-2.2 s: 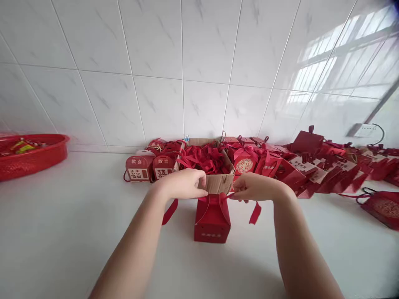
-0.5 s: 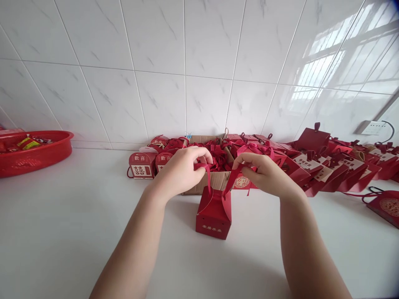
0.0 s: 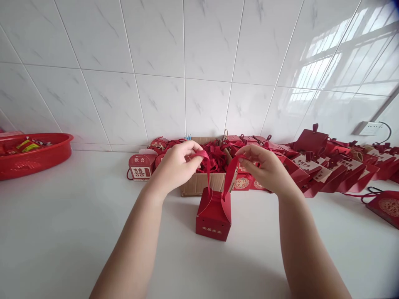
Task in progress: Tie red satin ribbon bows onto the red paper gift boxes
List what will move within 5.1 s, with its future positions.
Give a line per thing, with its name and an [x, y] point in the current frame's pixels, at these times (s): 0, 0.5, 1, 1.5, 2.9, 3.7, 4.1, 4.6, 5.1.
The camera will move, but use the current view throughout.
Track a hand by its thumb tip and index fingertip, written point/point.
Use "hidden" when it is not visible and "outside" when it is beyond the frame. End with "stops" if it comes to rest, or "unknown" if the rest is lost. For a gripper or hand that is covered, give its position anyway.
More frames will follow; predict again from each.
red paper gift box: [213, 216] [213, 216] [213, 216] [213, 216] [213, 222] [216, 223] [214, 229] stops
red satin ribbon: [228, 179] [231, 176] [231, 176] [230, 174] [239, 172] [246, 172] [248, 173] [245, 174] [245, 174]
left hand: [205, 155]/[204, 159] [208, 143]/[220, 152] [205, 159]/[215, 154] [216, 149]/[217, 156] [215, 148]/[208, 154] [210, 140]/[205, 139] [207, 139]/[202, 139] [207, 141]/[204, 140] [208, 142]/[205, 141]
right hand: [240, 160]/[237, 158] [246, 147]/[250, 160] [245, 148]/[246, 149] [246, 148]/[243, 143] [255, 148]/[259, 145] [262, 145]/[264, 144] [264, 145]/[265, 146] [257, 148]/[261, 143] [259, 148]/[265, 140]

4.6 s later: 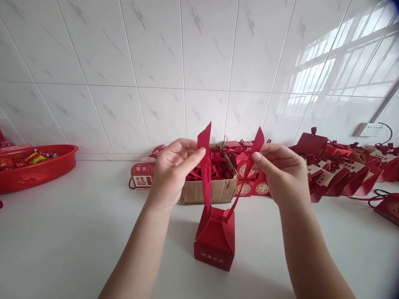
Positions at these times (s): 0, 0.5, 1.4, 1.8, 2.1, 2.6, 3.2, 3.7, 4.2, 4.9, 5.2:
red paper gift box: [214, 240] [214, 240] [214, 240] [214, 240] [214, 240] [214, 240] [214, 240] [213, 243] [215, 243] stops
red satin ribbon: [243, 181] [243, 181] [233, 166] [229, 170] [229, 177] [219, 183] [219, 178] [216, 220] [218, 223] [219, 227] [217, 226]
left hand: [205, 151]/[202, 150] [206, 151]/[203, 150] [231, 169]/[220, 157] [229, 171]/[224, 170] [223, 184]/[224, 188] [221, 175]/[206, 188] [199, 198]/[200, 173] [143, 232]/[145, 211] [168, 233]/[166, 235] [207, 223]/[206, 212] [207, 224]/[204, 211]
right hand: [254, 155]/[257, 150] [255, 155]/[260, 148] [234, 168]/[226, 166] [231, 167]/[222, 167] [237, 172]/[231, 177] [227, 185]/[220, 186] [252, 180]/[243, 175] [288, 240]/[287, 248] [284, 242]/[279, 231] [234, 227]/[236, 239] [229, 222]/[235, 236]

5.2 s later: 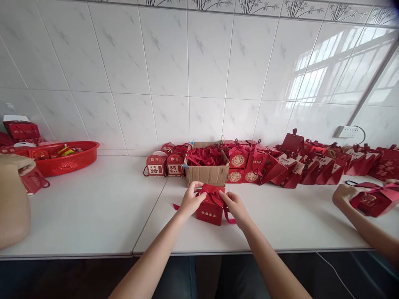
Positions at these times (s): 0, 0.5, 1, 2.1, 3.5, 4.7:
red paper gift box: [210, 206] [210, 207] [211, 207] [212, 213] stops
left hand: [206, 193]/[203, 186] [206, 190]/[202, 199] [202, 191]/[189, 197] [221, 185]/[218, 187] [207, 193]/[204, 199] [221, 180]/[222, 184]
right hand: [220, 190]/[225, 201] [221, 191]/[230, 203] [224, 192]/[237, 201] [218, 192]/[218, 188] [214, 196]/[208, 194] [214, 200]/[214, 206]

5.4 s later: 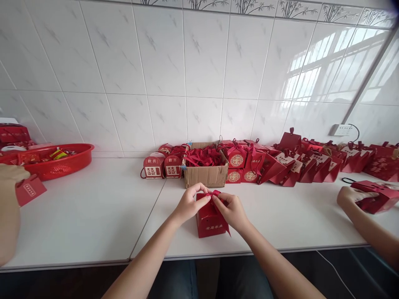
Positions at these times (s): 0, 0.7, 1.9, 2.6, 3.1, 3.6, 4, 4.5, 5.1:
red satin ribbon: [213, 194] [214, 194] [210, 195] [212, 194] [213, 193] [212, 198] [212, 200] [211, 201] [207, 206]
left hand: [211, 196]/[207, 197] [212, 189]/[211, 190] [212, 198]/[211, 199] [209, 196]/[211, 195] [207, 195]/[209, 191] [210, 198]/[210, 198] stops
right hand: [214, 196]/[217, 209] [212, 198]/[218, 209] [212, 201]/[209, 196] [215, 196]/[213, 200] [213, 195]/[210, 201] [220, 197]/[217, 200] [228, 213]/[225, 198] [218, 195]/[210, 189] [222, 205]/[204, 207]

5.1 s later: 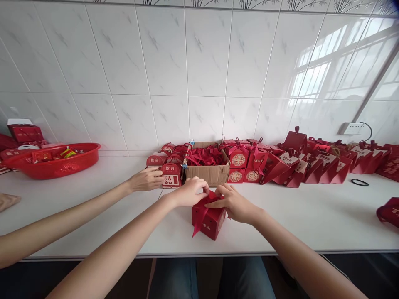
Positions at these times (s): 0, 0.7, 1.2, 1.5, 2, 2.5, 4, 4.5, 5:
red satin ribbon: [206, 205] [206, 206] [207, 206] [208, 205] [208, 205] [213, 202] [215, 205] [215, 207] [212, 206]
left hand: [207, 194]/[209, 197] [210, 196]/[205, 201] [209, 197]/[206, 203] [210, 195]/[206, 202] [210, 200]/[201, 200] [213, 198]/[203, 199] [216, 201]/[205, 205] [216, 206]/[212, 202] [213, 193]/[205, 202]
right hand: [222, 204]/[204, 207] [222, 202]/[204, 208] [223, 204]/[205, 209] [224, 204]/[206, 208] [222, 205]/[205, 209] [221, 200]/[217, 201] [226, 195]/[223, 198] [227, 197]/[225, 199] [212, 202]/[211, 202]

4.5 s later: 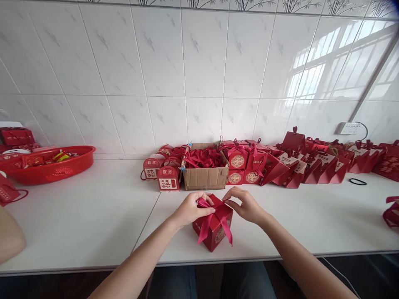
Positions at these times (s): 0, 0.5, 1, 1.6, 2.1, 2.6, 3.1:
red paper gift box: [213, 225] [212, 226] [210, 227] [211, 227] [213, 226] [220, 220] [262, 197]
red satin ribbon: [214, 211] [211, 211] [208, 212] [212, 212] [214, 212] [221, 207] [264, 187]
left hand: [216, 210]/[212, 206] [212, 197]/[204, 207] [210, 196]/[206, 204] [200, 194]/[207, 198] [212, 252]/[200, 206] [207, 231]/[208, 223] [212, 245]/[214, 232]
right hand: [227, 200]/[225, 203] [211, 206]/[211, 206] [208, 210]/[211, 213] [222, 197]/[215, 193] [228, 203]/[228, 206] [223, 246]/[234, 233] [258, 209]/[269, 203]

